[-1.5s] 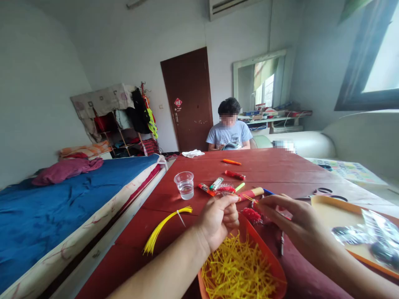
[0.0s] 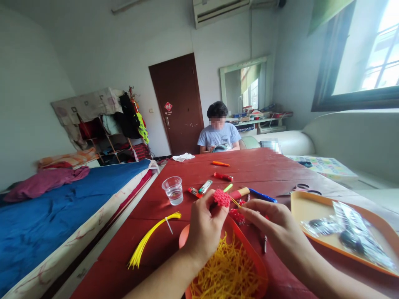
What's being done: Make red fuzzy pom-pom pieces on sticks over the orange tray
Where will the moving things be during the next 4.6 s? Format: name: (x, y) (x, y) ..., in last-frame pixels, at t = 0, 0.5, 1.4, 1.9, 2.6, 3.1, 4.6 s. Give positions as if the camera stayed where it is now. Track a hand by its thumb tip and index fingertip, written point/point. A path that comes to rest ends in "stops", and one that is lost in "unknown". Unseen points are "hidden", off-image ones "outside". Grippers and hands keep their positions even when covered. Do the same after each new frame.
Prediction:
red fuzzy bundle of knots: (221, 199) (221, 203) (212, 191) (206, 186) (207, 188) (198, 184) (211, 194)
short yellow cord: (235, 202) (236, 203) hidden hidden hidden hidden (289, 277)
left hand: (226, 202)/(229, 211) (230, 206)/(229, 216) (220, 191)/(226, 197) (214, 185)/(215, 190) (217, 187)/(217, 194) (198, 181)/(194, 184) (227, 202)/(222, 207)
right hand: (240, 209)/(240, 221) (238, 208)/(240, 221) (238, 217)/(250, 230) (237, 215)/(247, 227) (225, 225)/(235, 242) (230, 226)/(254, 246) (252, 214)/(252, 222)

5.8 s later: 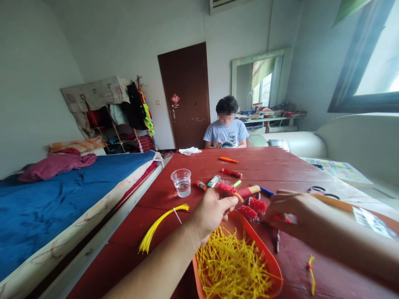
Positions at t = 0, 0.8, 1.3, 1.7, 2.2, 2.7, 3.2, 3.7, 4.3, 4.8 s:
red fuzzy bundle of knots: (226, 190) (223, 188) (225, 190) (225, 191) (226, 191) (226, 192) (228, 192) (229, 192) (230, 192) (237, 196)
short yellow cord: hidden (243, 208) (243, 204) (244, 201) (245, 200) (245, 200) (246, 200) (246, 200) (247, 199) (252, 199)
left hand: (239, 198)/(240, 201) (240, 195)/(234, 201) (241, 197)/(239, 209) (238, 197)/(230, 209) (237, 197)/(234, 209) (237, 198)/(229, 212) (239, 199)/(235, 206) (238, 197)/(235, 207) (242, 198)/(238, 211) (246, 204)/(250, 205)
right hand: (272, 219)/(273, 233) (254, 213)/(260, 227) (249, 211)/(254, 225) (246, 208)/(251, 222) (245, 207)/(249, 221) (245, 209)/(250, 224) (246, 207)/(247, 219) (247, 206)/(250, 223) (248, 206)/(252, 222) (251, 202)/(245, 207)

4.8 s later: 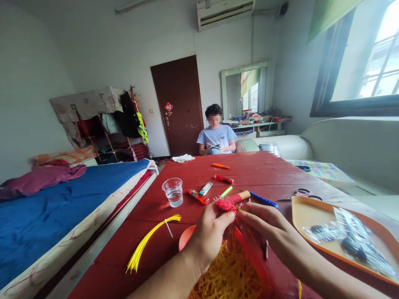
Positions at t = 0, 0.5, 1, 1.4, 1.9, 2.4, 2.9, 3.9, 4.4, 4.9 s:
red fuzzy bundle of knots: (226, 205) (225, 204) (224, 203) (222, 202) (224, 204) (227, 206) (218, 202) (222, 203) (224, 204) (225, 206)
left hand: (234, 213)/(238, 214) (237, 209)/(240, 210) (235, 210)/(235, 209) (233, 210)/(232, 211) (235, 210)/(234, 218) (236, 212)/(242, 214) (232, 209)/(227, 216) (232, 210)/(229, 214) (232, 210)/(233, 210) (233, 212)/(235, 214)
right hand: (237, 212)/(234, 216) (234, 216)/(241, 229) (230, 215)/(238, 228) (232, 216)/(238, 228) (237, 208)/(239, 221) (239, 209)/(235, 215) (234, 214)/(237, 228) (236, 218)/(242, 233) (238, 221)/(245, 234) (236, 215)/(243, 230)

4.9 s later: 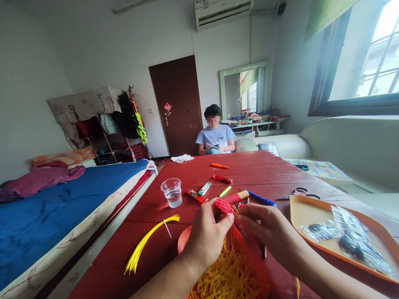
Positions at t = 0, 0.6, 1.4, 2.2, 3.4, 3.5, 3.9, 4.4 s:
red fuzzy bundle of knots: (224, 206) (222, 204) (199, 187) (144, 167) (227, 209) (225, 203) (203, 195) (202, 197)
short yellow cord: (236, 210) hidden hidden hidden (248, 228) (249, 221) (287, 277) hidden
left hand: (232, 212)/(234, 214) (229, 208)/(232, 210) (209, 188)/(206, 193) (180, 155)/(187, 153) (246, 221)/(244, 226) (237, 211)/(239, 217) (212, 201)/(208, 209) (211, 200)/(204, 215)
right hand: (235, 215)/(241, 229) (240, 217)/(247, 231) (238, 232)/(256, 252) (240, 245)/(263, 266) (255, 222)/(267, 253) (261, 224)/(269, 255) (255, 219)/(259, 230) (234, 236)/(235, 251)

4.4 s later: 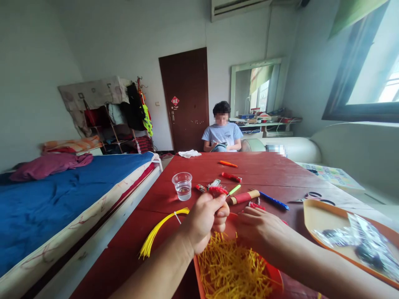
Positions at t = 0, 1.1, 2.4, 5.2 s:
red fuzzy bundle of knots: (218, 191) (223, 196) (223, 199) (220, 191)
short yellow cord: hidden (240, 206) (242, 204) (247, 213)
left hand: (226, 195)/(220, 209) (234, 203)/(225, 212) (238, 207)/(228, 214) (239, 198)/(237, 203)
right hand: (245, 231)/(245, 245) (245, 217)/(248, 229) (245, 213)/(248, 227) (259, 224)/(271, 241)

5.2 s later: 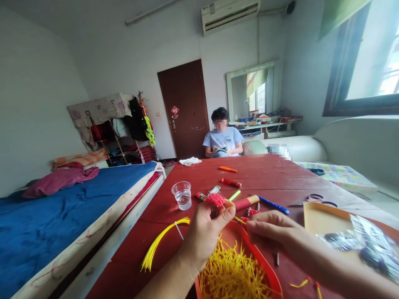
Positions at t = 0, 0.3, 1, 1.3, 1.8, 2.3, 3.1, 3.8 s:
red fuzzy bundle of knots: (215, 200) (213, 200) (211, 203) (210, 202) (212, 204) (215, 206) (217, 207) (221, 209)
short yellow cord: (241, 221) (294, 286) stops
left hand: (233, 206)/(232, 211) (228, 207)/(228, 213) (224, 207)/(217, 222) (220, 208)/(213, 223) (225, 208)/(214, 225) (227, 211)/(219, 224) (232, 216)/(226, 226) (236, 217)/(232, 223)

